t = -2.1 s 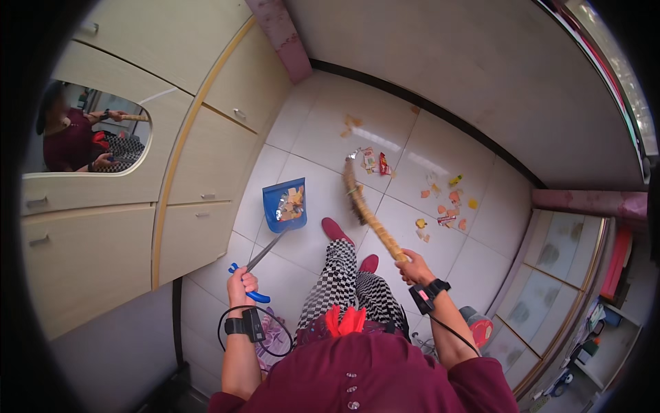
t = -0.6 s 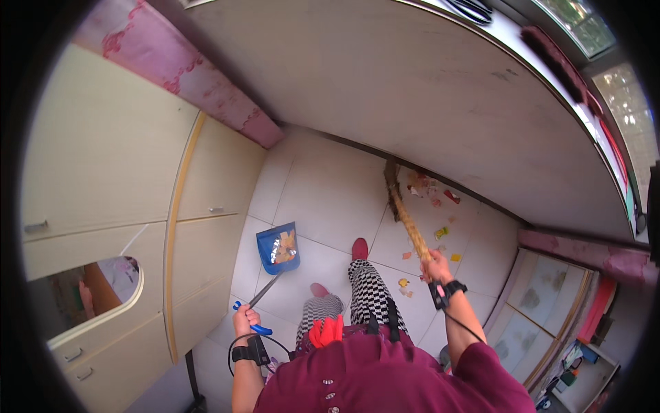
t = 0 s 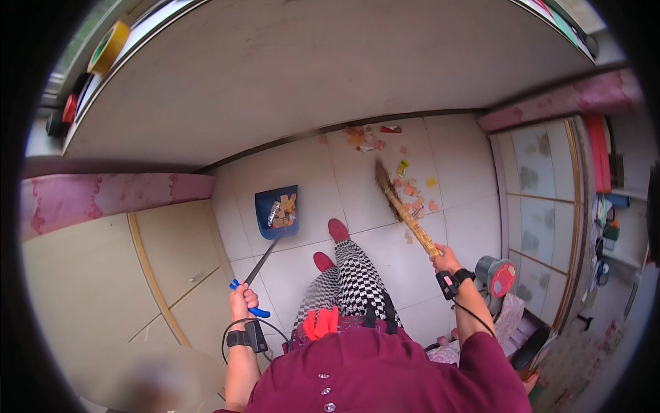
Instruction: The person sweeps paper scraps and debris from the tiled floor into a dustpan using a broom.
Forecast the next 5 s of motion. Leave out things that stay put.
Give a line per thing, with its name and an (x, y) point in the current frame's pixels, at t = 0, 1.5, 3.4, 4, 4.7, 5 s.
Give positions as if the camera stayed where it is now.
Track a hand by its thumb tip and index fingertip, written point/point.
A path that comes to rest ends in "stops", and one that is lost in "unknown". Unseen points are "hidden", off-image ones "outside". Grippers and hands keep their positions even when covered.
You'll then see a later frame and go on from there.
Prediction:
straw broom: (401, 210) (448, 207) (360, 171) (352, 155) (406, 137) (434, 157)
blue long-handled dustpan: (277, 215) (300, 193) (259, 202) (242, 182) (309, 148) (327, 138)
paper scraps and wrappers: (402, 173) (402, 173) (402, 173) (359, 122) (421, 119) (454, 141)
left hand: (245, 284)/(243, 287) (255, 253)/(251, 258) (233, 272)/(231, 276) (222, 248)/(218, 245) (257, 211)/(254, 207) (273, 203)/(269, 199)
right hand: (431, 258)/(434, 246) (439, 231)/(441, 232) (429, 214)/(425, 201) (399, 185)/(396, 186) (432, 177)/(429, 182) (464, 200)/(459, 203)

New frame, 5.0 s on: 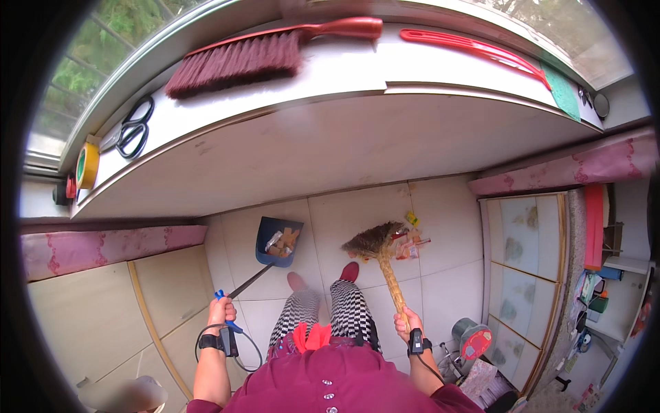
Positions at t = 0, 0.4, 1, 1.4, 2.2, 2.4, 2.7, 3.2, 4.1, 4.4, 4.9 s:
straw broom: (385, 258) (411, 229) (426, 248) hidden hidden hidden hidden (435, 280) (414, 342) (427, 318) (366, 283)
blue long-handled dustpan: (277, 245) (275, 251) (306, 252) hidden hidden hidden hidden (292, 232) (343, 238) (334, 250) (277, 280)
paper scraps and wrappers: (408, 243) (399, 265) stops
left hand: (230, 300)/(228, 295) (222, 321)/(221, 314) (228, 298)/(227, 309) (208, 279)/(209, 287) (202, 215)/(208, 222) (208, 201)/(215, 211) (216, 199)/(225, 213) (204, 246)/(218, 265) (237, 281)/(251, 293) (243, 286)/(251, 295) (213, 325)/(224, 329)
right hand: (406, 303)/(401, 305) (415, 266)/(410, 274) (421, 247)/(419, 255) (405, 187)/(403, 198) (436, 208)/(432, 217) (444, 221)/(439, 229) (442, 256)/(437, 262) (422, 318)/(415, 322) (414, 359)/(412, 363) (420, 349)/(414, 351) (359, 337)/(361, 334)

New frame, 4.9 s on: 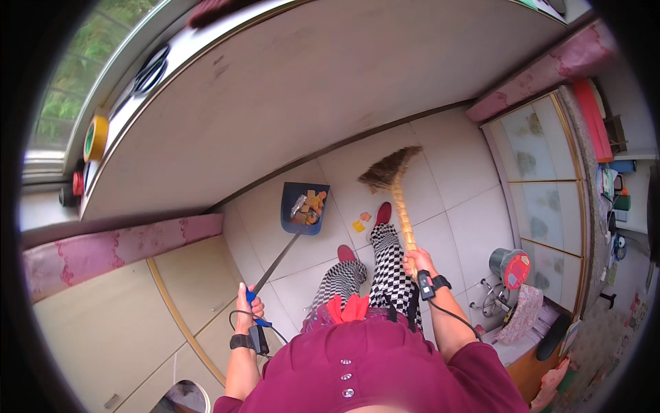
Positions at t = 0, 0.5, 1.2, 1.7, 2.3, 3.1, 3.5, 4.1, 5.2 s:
straw broom: (397, 191) (352, 222) (415, 241) (460, 231) (481, 192) (502, 149) (504, 252) (527, 255) (472, 335)
blue long-handled dustpan: (304, 211) (269, 244) (314, 220) (357, 194) (420, 148) (461, 139) (484, 147) (518, 177) (550, 270)
paper scraps and wrappers: (361, 222) hidden hidden hidden hidden hidden hidden hidden (387, 343)
left hand: (242, 283)/(255, 287) (251, 317)/(247, 312) (264, 289)/(261, 279) (294, 260)/(291, 248) (368, 204)/(360, 196) (423, 159)/(412, 154) (443, 146)/(435, 141) (496, 167)/(489, 159) (562, 230)/(559, 225)
right hand: (407, 253)/(407, 251) (379, 259)/(379, 252) (424, 282)/(422, 284) (455, 270)/(454, 270) (487, 238)/(483, 236) (506, 189)/(502, 188) (494, 274)/(492, 274) (512, 280)/(510, 278) (458, 332)/(452, 334)

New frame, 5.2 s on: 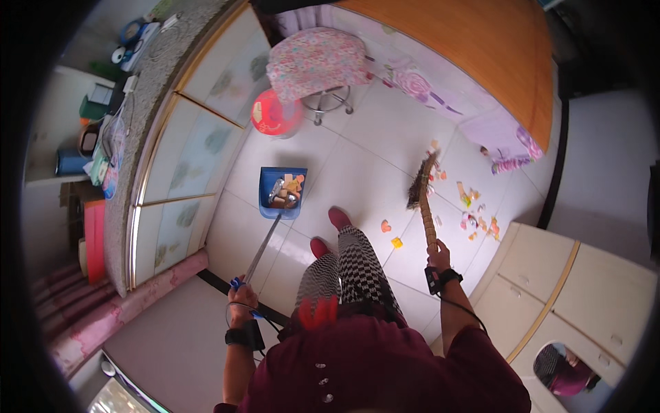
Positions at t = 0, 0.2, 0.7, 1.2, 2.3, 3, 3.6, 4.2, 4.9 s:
straw broom: (424, 201) (405, 231) (436, 255) (436, 227) (480, 148) (482, 199) (506, 188) (541, 197) (509, 248)
blue long-handled dustpan: (282, 195) (298, 193) (322, 195) (351, 177) (417, 138) (465, 130) (476, 125) (498, 149) (520, 171)
paper scraps and wrappers: (470, 204) (463, 197) (463, 197) (463, 197) (463, 197) (463, 197) (463, 197) (571, 197) (576, 206)
left hand: (247, 285)/(244, 275) (245, 277)/(244, 266) (255, 254)/(254, 242) (278, 230)/(275, 218) (361, 183)/(350, 170) (405, 134)/(401, 126) (425, 113)/(420, 107) (468, 132)/(460, 123) (501, 150)/(492, 140)
right hand: (427, 251)/(433, 243) (419, 292)/(425, 281) (444, 295)/(446, 289) (453, 265)/(453, 258) (492, 180)/(488, 182) (493, 235)/(490, 234) (507, 233)/(505, 229) (529, 234)/(529, 233) (501, 259)/(500, 260)

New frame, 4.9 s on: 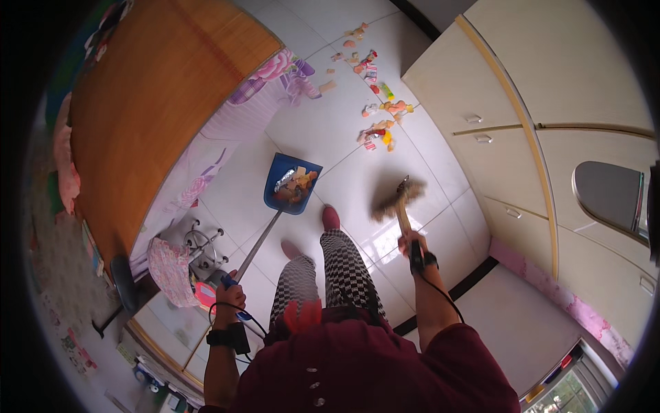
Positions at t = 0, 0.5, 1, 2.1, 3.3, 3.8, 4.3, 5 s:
straw broom: (400, 206) (418, 170) (432, 169) (398, 71) (424, 88) (401, 71) outside outside
blue long-handled dustpan: (291, 186) (286, 211) (298, 222) (323, 213) (372, 74) outside outside outside
paper scraps and wrappers: (376, 103) (376, 103) (376, 103) (362, 26) (346, 27) stops
left hand: (239, 288)/(234, 270) (264, 311)/(256, 296) (304, 320)/(293, 310) (368, 319)/(353, 311) (358, 213)/(339, 196) (305, 49)/(292, 44) outside outside
right hand: (405, 231)/(405, 233) (435, 219)/(434, 223) (449, 190)/(452, 192) (451, 99)/(444, 88) (467, 114)/(468, 119) (430, 92)/(434, 95) (378, 3)/(378, 6) outside

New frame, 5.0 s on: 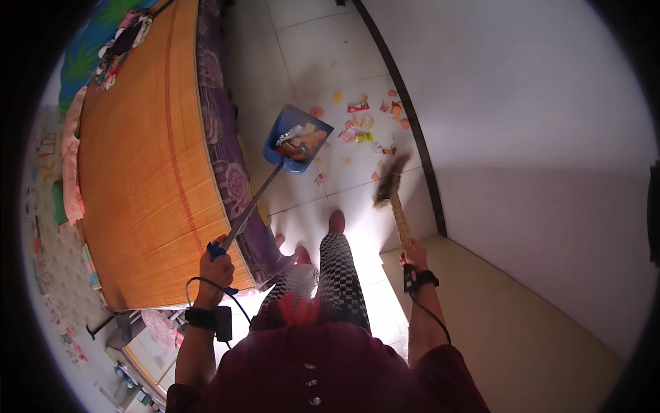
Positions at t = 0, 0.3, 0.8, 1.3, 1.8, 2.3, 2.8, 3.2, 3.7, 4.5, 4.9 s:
straw broom: (395, 198) (338, 201) (310, 133) (362, 167) (323, 90) (368, 133) (365, 96) (305, 70) (343, 70) (379, 93) (367, 62)
blue long-handled dustpan: (296, 141) (270, 123) (235, 109) (235, 67) (237, 55) (241, 36) (253, 18) (247, 13) (248, 10) outside outside
paper scraps and wrappers: (361, 129) (361, 129) (361, 129) (361, 129) (347, 95) (317, 41) stops
left hand: (228, 260)/(226, 238) (210, 261)/(206, 241) (187, 252)/(183, 231) (175, 163)/(178, 154) (176, 136)/(178, 129) (179, 103)/(183, 99) (199, 72)/(201, 73) (198, 70)/(199, 70) (199, 57)/(200, 56) (223, 26)/(222, 27) (213, 33)/(212, 34)
right hand: (403, 244)/(404, 243) (384, 253)/(381, 240) (346, 166)/(345, 160) (368, 222)/(370, 226) (329, 127)/(332, 128) (376, 166)/(377, 168) (401, 134)/(400, 130) (353, 87)/(353, 85) (397, 117)/(395, 104) (402, 139)/(405, 127) (374, 78)/(378, 79)

